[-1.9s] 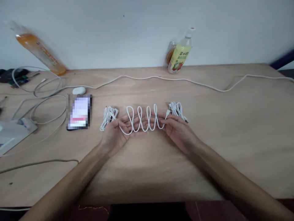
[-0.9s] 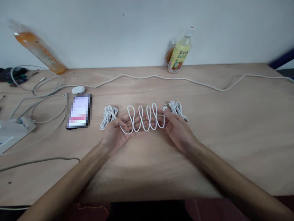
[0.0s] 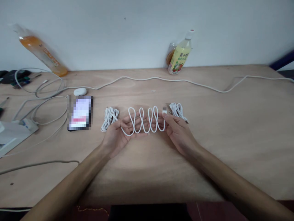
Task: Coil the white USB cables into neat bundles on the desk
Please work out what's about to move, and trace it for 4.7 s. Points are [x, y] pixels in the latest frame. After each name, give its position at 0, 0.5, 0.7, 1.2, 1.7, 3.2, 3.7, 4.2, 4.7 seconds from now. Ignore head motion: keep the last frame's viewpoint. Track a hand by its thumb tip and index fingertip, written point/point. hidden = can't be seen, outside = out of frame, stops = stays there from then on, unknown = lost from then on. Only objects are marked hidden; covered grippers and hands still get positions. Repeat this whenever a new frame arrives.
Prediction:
left hand: [131, 127]/[140, 110] [128, 116]/[143, 111] [123, 111]/[142, 109] [125, 113]/[140, 106] [127, 114]/[141, 108] [124, 119]/[141, 108] stops

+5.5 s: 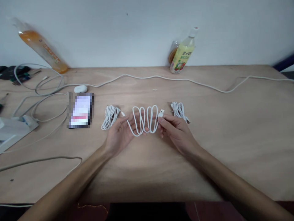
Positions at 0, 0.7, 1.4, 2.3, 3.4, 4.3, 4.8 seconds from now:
white USB cable: [144, 120] [142, 131] [146, 151] [151, 136] [150, 135] [147, 128] [149, 131]
left hand: [131, 115]/[146, 108] [145, 124]/[155, 128] [145, 126]/[150, 152] [150, 131]/[149, 143] [150, 135]/[148, 137] [147, 130]/[143, 132] [147, 132]/[148, 137]
right hand: [156, 117]/[157, 130] [145, 137]/[149, 141] [139, 154]/[141, 143] [154, 128]/[153, 138] [149, 127]/[151, 140] [148, 121]/[153, 132] [151, 122]/[154, 135]

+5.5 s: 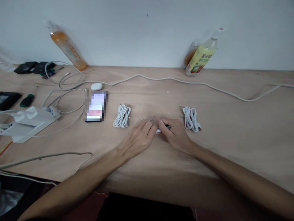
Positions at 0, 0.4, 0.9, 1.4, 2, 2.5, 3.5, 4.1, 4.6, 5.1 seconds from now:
white USB cable: [158, 130] [158, 132] [156, 141] [157, 139] [156, 137] [142, 111] [149, 116] [152, 118] stops
white twist tie: [147, 120] [147, 120] [147, 120] [147, 120] [147, 120] [147, 120] [151, 125] [147, 120] stops
left hand: [154, 131]/[155, 129] [157, 132]/[155, 139] [163, 137]/[160, 149] [162, 137]/[158, 147] [158, 135]/[157, 147] [144, 111]/[140, 124] [148, 117]/[144, 129] [151, 121]/[148, 132] [153, 122]/[150, 132] [150, 118]/[149, 130]
right hand: [157, 120]/[164, 131] [157, 124]/[161, 137] [156, 140]/[164, 145] [157, 137]/[163, 143] [157, 130]/[162, 142] [156, 120]/[151, 117] [157, 125]/[157, 129] [153, 121]/[157, 126] [154, 123]/[157, 127] [153, 125]/[153, 127]

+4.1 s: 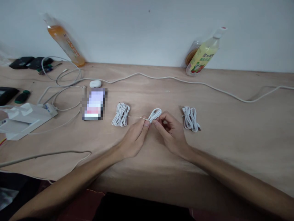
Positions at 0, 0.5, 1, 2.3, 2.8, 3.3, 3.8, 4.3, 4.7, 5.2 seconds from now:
white USB cable: [152, 118] [153, 119] [152, 118] [150, 119] [150, 120] [151, 121] [151, 120] [150, 120] [152, 121] [155, 124]
white twist tie: [147, 120] [147, 121] [147, 119] [150, 124] [151, 125] [151, 126] [151, 125] [152, 124] [152, 126] [154, 129]
left hand: [150, 121]/[147, 132] [152, 121]/[149, 132] [149, 118]/[148, 130] [152, 116]/[143, 132] [153, 119]/[140, 133] [153, 122]/[140, 134] [155, 122]/[141, 133] [155, 118]/[141, 133] [156, 120]/[143, 134] [156, 122]/[144, 138]
right hand: [153, 121]/[156, 125] [153, 122]/[156, 127] [153, 125]/[152, 126] [153, 123]/[154, 125] [154, 124]/[153, 126] [157, 125]/[154, 127] [155, 126]/[153, 127] [155, 125]/[151, 124] [156, 125]/[153, 128] [158, 129]/[153, 130]

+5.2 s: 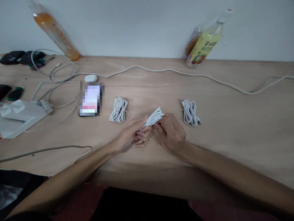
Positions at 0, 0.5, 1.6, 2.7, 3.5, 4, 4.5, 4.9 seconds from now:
white twist tie: [151, 123] [150, 122] [146, 123] [146, 124] [146, 123] [146, 123] [145, 122] [144, 120]
left hand: [153, 117]/[141, 133] [153, 117]/[143, 131] [147, 117]/[141, 132] [148, 117]/[144, 130] [151, 117]/[148, 126] [149, 117]/[148, 127] [151, 117]/[146, 133] [148, 113]/[144, 124]
right hand: [155, 124]/[150, 125] [156, 122]/[150, 126] [152, 121]/[153, 129] [153, 125]/[153, 129] [153, 123]/[154, 122] [151, 121]/[152, 122] [148, 125]/[149, 123] [149, 122]/[149, 120]

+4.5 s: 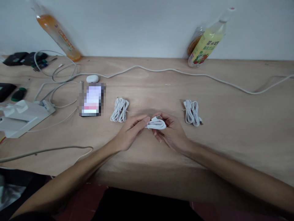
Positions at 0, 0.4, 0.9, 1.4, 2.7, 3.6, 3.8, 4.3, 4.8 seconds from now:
white USB cable: [154, 123] [150, 118] [151, 118] [150, 118] [151, 119] [155, 132] [155, 132] [155, 133] [154, 121]
left hand: [153, 117]/[148, 133] [150, 113]/[145, 124] [150, 115]/[147, 124] [152, 115]/[147, 125] [155, 118]/[141, 130] [152, 126]/[143, 138] [152, 126]/[142, 137] [152, 128]/[144, 139] [151, 115]/[146, 130]
right hand: [150, 125]/[151, 124] [151, 122]/[150, 120] [148, 124]/[153, 124] [148, 124]/[153, 126] [153, 123]/[154, 125] [149, 125]/[153, 135] [151, 122]/[154, 134] [151, 126]/[157, 133] [152, 118]/[155, 128]

